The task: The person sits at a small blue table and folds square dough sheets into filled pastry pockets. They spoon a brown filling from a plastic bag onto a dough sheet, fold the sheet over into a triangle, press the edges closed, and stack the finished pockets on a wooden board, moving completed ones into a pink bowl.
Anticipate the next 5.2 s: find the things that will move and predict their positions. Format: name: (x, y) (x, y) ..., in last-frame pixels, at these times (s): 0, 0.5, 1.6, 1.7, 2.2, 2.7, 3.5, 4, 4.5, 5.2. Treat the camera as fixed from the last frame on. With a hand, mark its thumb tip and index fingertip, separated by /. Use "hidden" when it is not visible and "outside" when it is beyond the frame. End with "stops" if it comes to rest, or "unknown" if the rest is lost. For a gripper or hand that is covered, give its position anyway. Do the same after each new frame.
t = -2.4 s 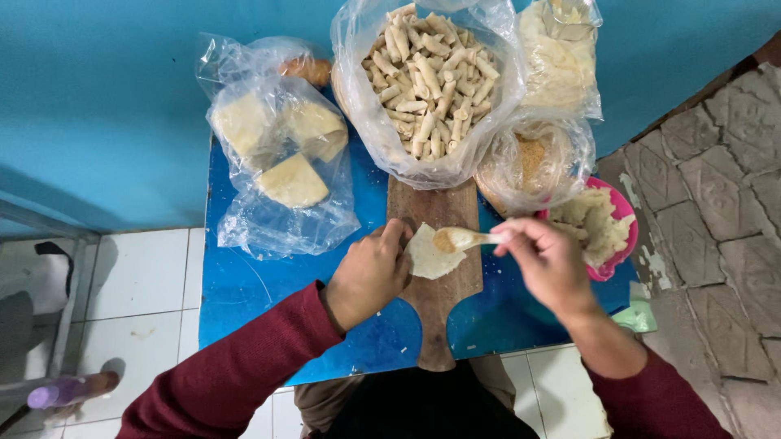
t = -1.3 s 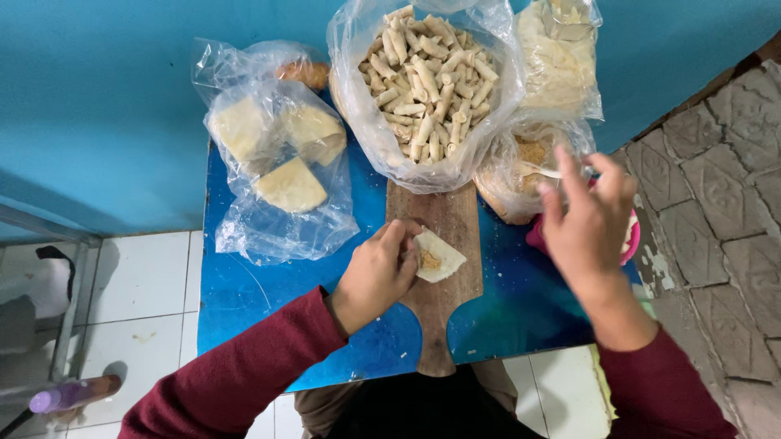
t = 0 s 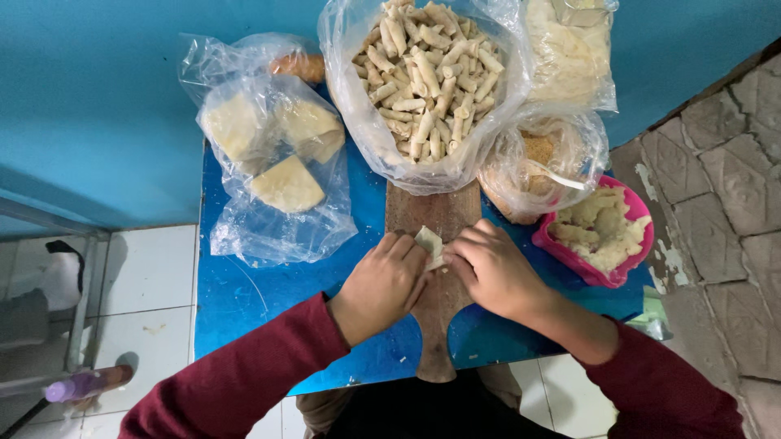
dough sheet with brown filling: (428, 248) (431, 246) (430, 240) (430, 239) (424, 235) (420, 228) (425, 59) hidden hidden hidden
thick stack of dough sheets: (287, 185) (287, 185) (287, 185) (287, 185) (287, 185) (287, 185) (291, 184) (294, 185) (301, 206) (300, 213)
left hand: (429, 276)/(422, 261) (419, 258)/(421, 248) (409, 258)/(416, 245) (412, 259)/(415, 243) (411, 247)/(418, 229) (299, 277)/(296, 277) (308, 210)/(304, 163) (334, 197)/(303, 144) (313, 208)/(288, 185) (288, 208)/(289, 189)
right hand: (445, 264)/(450, 258) (443, 256)/(445, 247) (442, 246)/(439, 238) (442, 250)/(437, 241) (444, 248)/(428, 233) (425, 234)/(422, 218) (429, 74)/(393, 44) (398, 82)/(374, 60) (465, 91)/(449, 86) (349, 380)/(312, 354)

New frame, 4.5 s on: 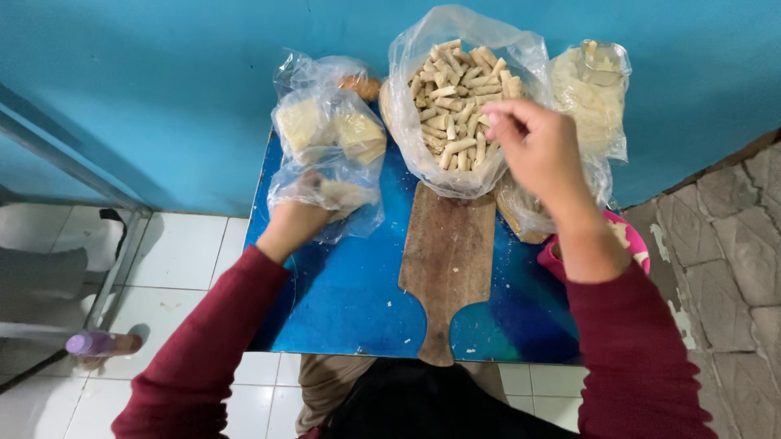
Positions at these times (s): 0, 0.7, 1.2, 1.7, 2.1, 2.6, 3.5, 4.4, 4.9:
thick stack of dough sheets: (342, 195) (345, 194) (435, 224) (440, 250) (454, 239) (440, 239) stops
left hand: (351, 198)/(334, 177) (338, 186)/(339, 175) (417, 214)/(435, 211) (414, 250)/(436, 233) (420, 246)/(433, 222) (429, 249)/(452, 233) (421, 242)/(439, 236) (436, 270)/(444, 233) (432, 271)/(437, 231)
right hand: (494, 117)/(481, 112) (358, 348)/(331, 318) (438, 247)/(442, 234) (446, 255)/(446, 221) (455, 261)/(462, 220) (442, 259)/(451, 247) (444, 265)/(442, 253) (444, 261)/(448, 250) (442, 263)/(448, 249)

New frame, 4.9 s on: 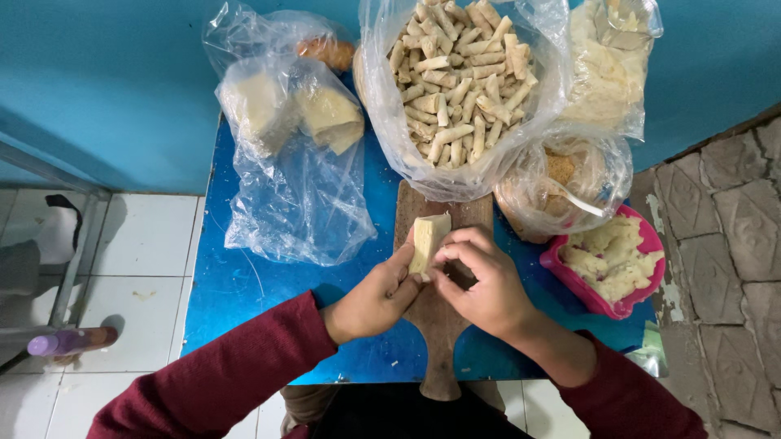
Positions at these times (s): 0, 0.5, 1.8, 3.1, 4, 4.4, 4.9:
thick stack of dough sheets: (428, 241) (425, 240) (426, 241) (424, 245) (425, 245) (423, 244) (398, 250)
left hand: (422, 280)/(427, 231) (421, 280)/(418, 223) (421, 271)/(425, 222) (421, 283)/(417, 218) (420, 285)/(418, 225) (422, 266)/(416, 215) (388, 250)/(381, 232)
right hand: (434, 274)/(441, 259) (434, 279)/(435, 265) (441, 270)/(443, 258) (434, 279)/(434, 269) (435, 280)/(437, 269) (443, 280)/(450, 269) (455, 252)/(446, 231)

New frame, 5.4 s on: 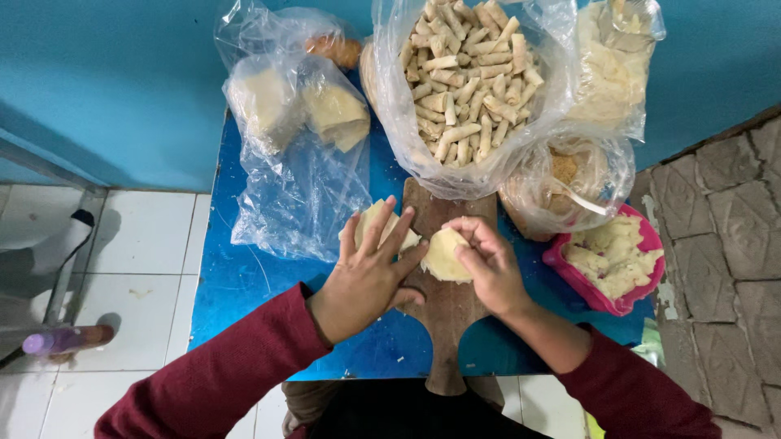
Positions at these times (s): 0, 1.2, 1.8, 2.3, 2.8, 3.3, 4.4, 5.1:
thick stack of dough sheets: (379, 228) (362, 241) stops
thin stack of dough sheets: (447, 255) (435, 233) (430, 251) (426, 247) (434, 251) (398, 239) (412, 229) (400, 236)
single dough sheet: hidden hidden hidden hidden (462, 237) (440, 231) (454, 248) hidden
single dough sheet: hidden hidden hidden hidden hidden hidden (498, 226) (446, 234)
left hand: (422, 301)/(426, 239) (425, 252)/(433, 234) (424, 258)/(426, 255) (433, 271)/(429, 260) (421, 256)/(420, 258) (387, 230)/(394, 230) (379, 234)/(390, 232) (385, 237)/(395, 232)
right hand: (458, 248)/(447, 230) (438, 256)/(445, 240) (446, 262)/(449, 254) (441, 266)/(445, 253) (479, 230)/(472, 225) (435, 252)/(440, 244) (541, 230)/(536, 225) (435, 271)/(432, 257)

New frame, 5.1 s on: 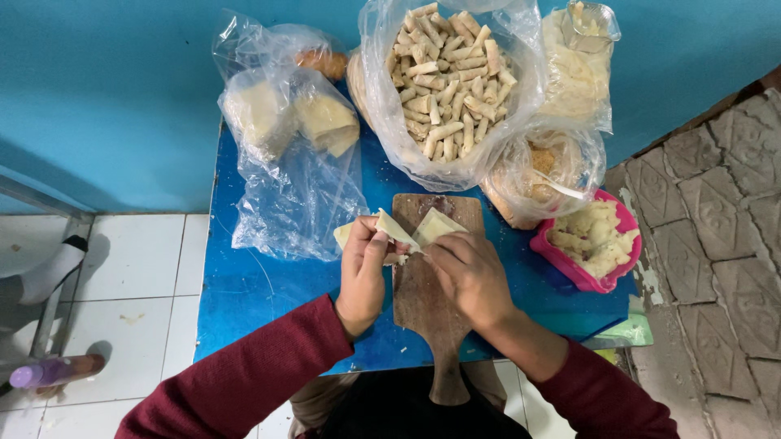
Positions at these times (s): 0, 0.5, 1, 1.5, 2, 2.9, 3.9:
thick stack of dough sheets: (345, 235) (345, 235) (345, 235) (345, 235) (345, 235) (345, 235) (405, 224)
thin stack of dough sheets: (395, 230) (427, 246) (439, 260) (387, 282) (387, 283) (450, 268) (430, 260)
single dough sheet: hidden hidden (454, 256) (508, 221) (443, 241) (446, 226) (446, 226)
left hand: (381, 234)/(389, 229) (428, 261)/(427, 256) (424, 270)/(425, 266) (360, 273)/(363, 274) (386, 286)/(352, 251) (434, 270)/(423, 228) (403, 232)/(385, 213)
right hand: (430, 263)/(426, 249) (440, 276)/(447, 258) (486, 254)/(475, 249) (494, 232)/(495, 230) (432, 264)/(434, 258) (449, 259)/(462, 207) (433, 256)/(438, 244)

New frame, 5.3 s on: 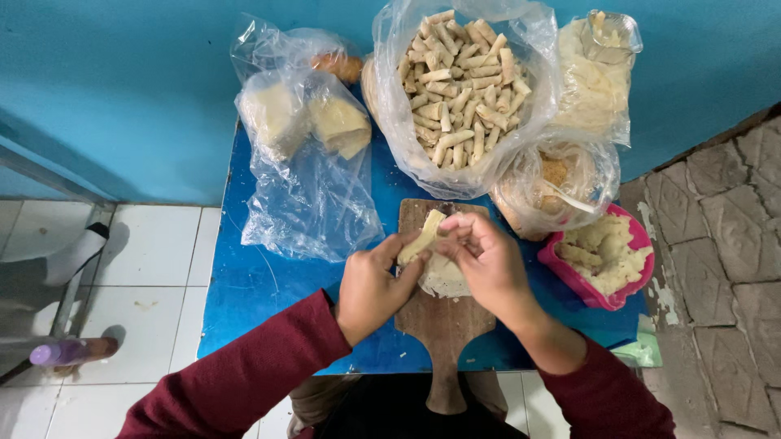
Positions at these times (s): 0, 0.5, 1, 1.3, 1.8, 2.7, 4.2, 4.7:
thick stack of dough sheets: (422, 238) (386, 207) (403, 222) (407, 226) (402, 220) (440, 227) (436, 236) (436, 233)
single dough sheet: hidden (446, 271) (440, 285) (445, 286) (438, 290) stops
left hand: (422, 258)/(416, 235) (366, 209)/(368, 202) (385, 220)/(388, 213) (391, 225)/(391, 216) (386, 220)/(387, 212) (420, 265)/(426, 223) (417, 238)/(433, 229) (425, 256)/(435, 225)
right hand: (438, 245)/(441, 230) (461, 274)/(461, 264) (457, 279)/(466, 267) (462, 282)/(472, 266) (453, 258)/(454, 250) (437, 257)/(448, 241) (461, 243)/(478, 220) (438, 256)/(445, 247)

